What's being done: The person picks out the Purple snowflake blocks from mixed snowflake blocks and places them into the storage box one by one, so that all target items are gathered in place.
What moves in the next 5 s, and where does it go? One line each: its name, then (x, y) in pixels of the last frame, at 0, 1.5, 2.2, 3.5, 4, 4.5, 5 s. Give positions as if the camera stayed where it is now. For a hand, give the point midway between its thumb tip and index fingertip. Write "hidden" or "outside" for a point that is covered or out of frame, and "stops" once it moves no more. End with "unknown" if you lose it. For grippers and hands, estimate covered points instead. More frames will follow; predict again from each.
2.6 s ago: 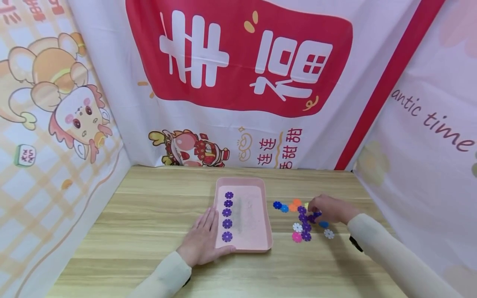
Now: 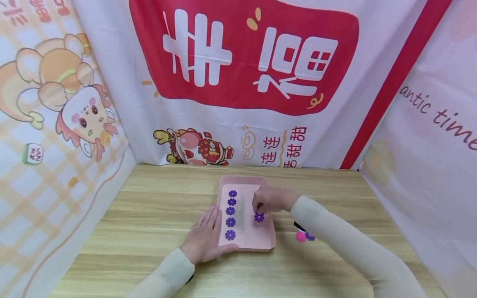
purple snowflake block: (259, 217) (257, 235) stops
purple snowflake block: (310, 236) (310, 236) (310, 236) (309, 235) (310, 235) (308, 235) (302, 225)
right hand: (253, 214) (252, 228) (280, 216) (306, 236) (307, 235) (304, 234) (300, 221)

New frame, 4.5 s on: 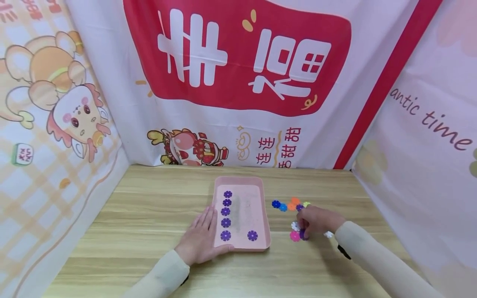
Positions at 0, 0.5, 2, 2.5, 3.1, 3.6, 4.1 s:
purple snowflake block: (303, 234) (297, 225) (250, 222) stops
right hand: (299, 233) (295, 220) (245, 218) (244, 219) (250, 209) (277, 206) (299, 217)

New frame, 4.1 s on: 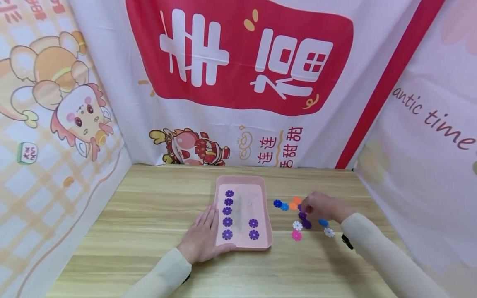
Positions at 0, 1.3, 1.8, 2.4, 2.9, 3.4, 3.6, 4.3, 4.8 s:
purple snowflake block: (307, 224) (305, 223) (307, 223) (291, 208) (268, 198) (253, 203) (252, 207) (252, 212) (252, 213)
right hand: (301, 216) (299, 225) (302, 219) (287, 204) (265, 194) (249, 199) (250, 201) (245, 207) (253, 198)

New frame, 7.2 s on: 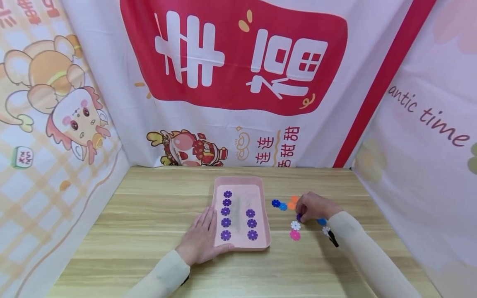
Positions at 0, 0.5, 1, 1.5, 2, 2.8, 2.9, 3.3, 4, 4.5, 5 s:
purple snowflake block: (299, 217) (301, 220) (293, 199) (271, 190) (251, 197) (249, 203) stops
right hand: (295, 219) (297, 218) (288, 196) (267, 187) (247, 193) (244, 196) (244, 195) (259, 189) (294, 200) (293, 207) (294, 207)

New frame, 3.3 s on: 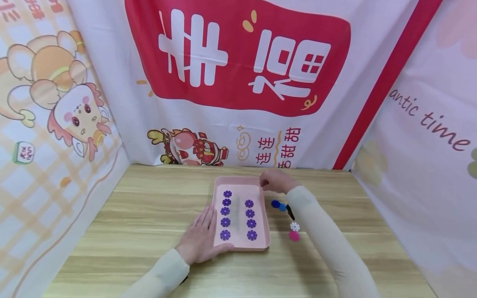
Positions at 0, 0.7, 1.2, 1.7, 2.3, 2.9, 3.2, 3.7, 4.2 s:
purple snowflake block: (299, 208) (299, 208) (298, 207) (300, 209) (299, 202) (278, 189) (262, 184) (247, 192) hidden
right hand: (259, 189) (293, 201) (293, 208) (294, 208) (295, 200) (275, 186) (259, 183) (245, 188) unknown

